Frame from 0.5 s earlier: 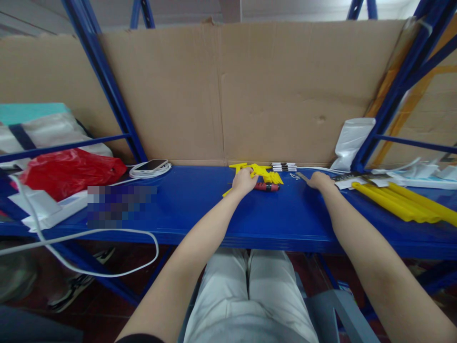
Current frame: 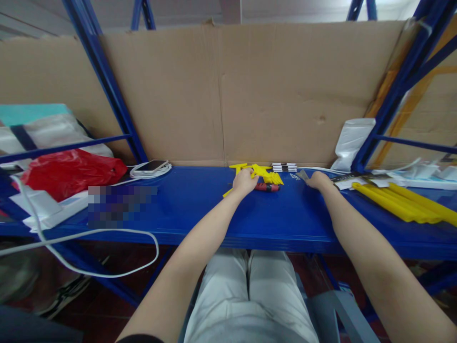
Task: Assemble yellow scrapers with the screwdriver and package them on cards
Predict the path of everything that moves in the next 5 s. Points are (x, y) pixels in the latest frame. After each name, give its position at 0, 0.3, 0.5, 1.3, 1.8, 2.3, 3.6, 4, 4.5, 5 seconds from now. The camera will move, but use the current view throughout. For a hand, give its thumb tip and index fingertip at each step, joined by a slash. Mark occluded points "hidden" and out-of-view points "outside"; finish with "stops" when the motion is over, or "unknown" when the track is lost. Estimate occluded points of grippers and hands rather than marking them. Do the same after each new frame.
metal scraper blade: hidden hidden hidden (270, 163) (266, 167) (267, 166) (280, 178) (275, 177) stops
left hand: (256, 176)/(254, 174) (256, 176)/(254, 174) (256, 176)/(255, 174) (261, 175)/(260, 172) (261, 176)/(264, 167) (260, 176)/(267, 169) (269, 182)/(274, 173) (264, 181)/(268, 172) stops

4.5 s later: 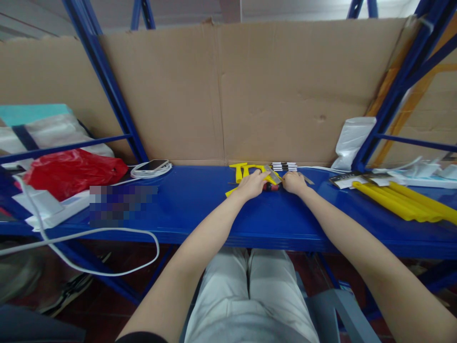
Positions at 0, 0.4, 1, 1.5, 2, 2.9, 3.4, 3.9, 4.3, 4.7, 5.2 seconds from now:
yellow blade clamp plate: hidden (284, 171) (289, 168) (276, 172) (276, 178) (272, 176) stops
right hand: (283, 181)/(281, 182) (291, 168)/(289, 169) (289, 166)/(289, 165) (273, 168)/(275, 169) (270, 171)/(277, 173) (301, 179)/(293, 176) (298, 180)/(292, 175) (296, 178)/(292, 177) (291, 175)/(286, 171) (291, 177)/(291, 173) (278, 166)/(279, 168)

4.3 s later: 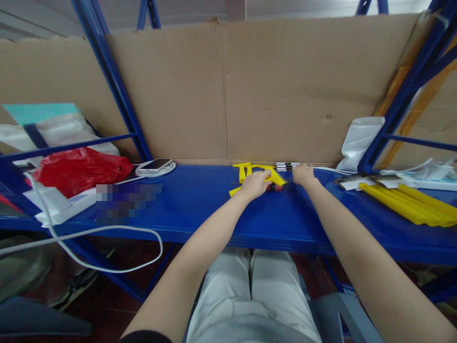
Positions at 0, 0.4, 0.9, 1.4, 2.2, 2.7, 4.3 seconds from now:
yellow T-shaped scraper handle: (258, 179) (259, 179) (259, 179) (259, 180) (258, 180) (257, 178) (258, 169)
yellow blade clamp plate: (276, 177) (276, 176) (276, 176) (278, 178) (278, 179) (273, 171) (266, 162)
left hand: (270, 182)/(271, 177) (270, 181)/(272, 176) (269, 181)/(272, 177) (271, 181)/(275, 176) (272, 182)/(275, 178) (267, 177)/(269, 170) (263, 169)/(267, 156)
right hand: (295, 176)/(290, 172) (295, 178)/(295, 174) (282, 167)/(283, 168) (272, 170)/(273, 171) (272, 169)/(274, 164) (269, 171)/(271, 173) (303, 179)/(301, 181)

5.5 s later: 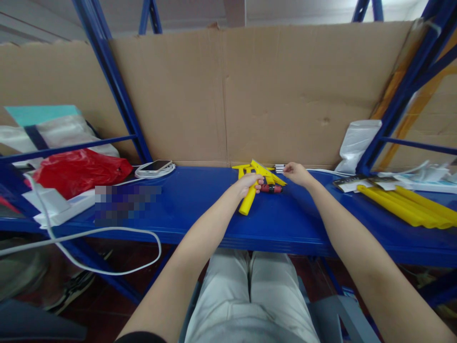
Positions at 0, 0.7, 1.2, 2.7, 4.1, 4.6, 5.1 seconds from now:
yellow blade clamp plate: (261, 170) (261, 168) (262, 167) (247, 167) stops
red and black screwdriver: (268, 189) (268, 189) (268, 189) (289, 158) stops
small metal screw: (284, 169) (270, 170) (271, 169) hidden hidden hidden hidden
left hand: (264, 178)/(261, 175) (266, 178)/(263, 175) (266, 176)/(264, 174) (255, 174)/(252, 172) stops
right hand: (284, 173)/(282, 173) (268, 173)/(272, 169) (269, 170)/(270, 165) (304, 139)/(304, 149) (306, 138)/(308, 149) (306, 139)/(308, 148) unknown

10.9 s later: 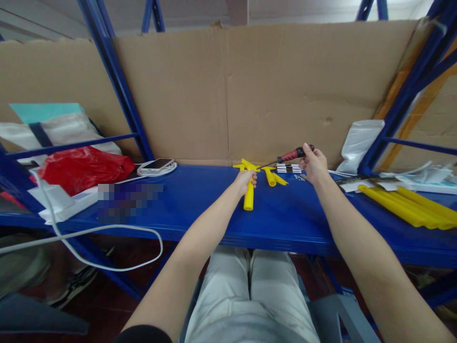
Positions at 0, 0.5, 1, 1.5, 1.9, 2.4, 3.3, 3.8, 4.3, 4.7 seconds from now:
red and black screwdriver: (289, 156) (291, 158) (288, 155) (289, 157) (290, 158) (293, 158) (275, 172) (265, 186) stops
right hand: (302, 141)/(308, 151) (302, 142)/(306, 151) (300, 143)/(306, 151) (302, 141)/(308, 152) (303, 142)/(309, 153) (306, 143)/(313, 155) (280, 156)/(291, 161) (270, 191)/(277, 186) (280, 182)/(285, 181) (305, 177)/(305, 178)

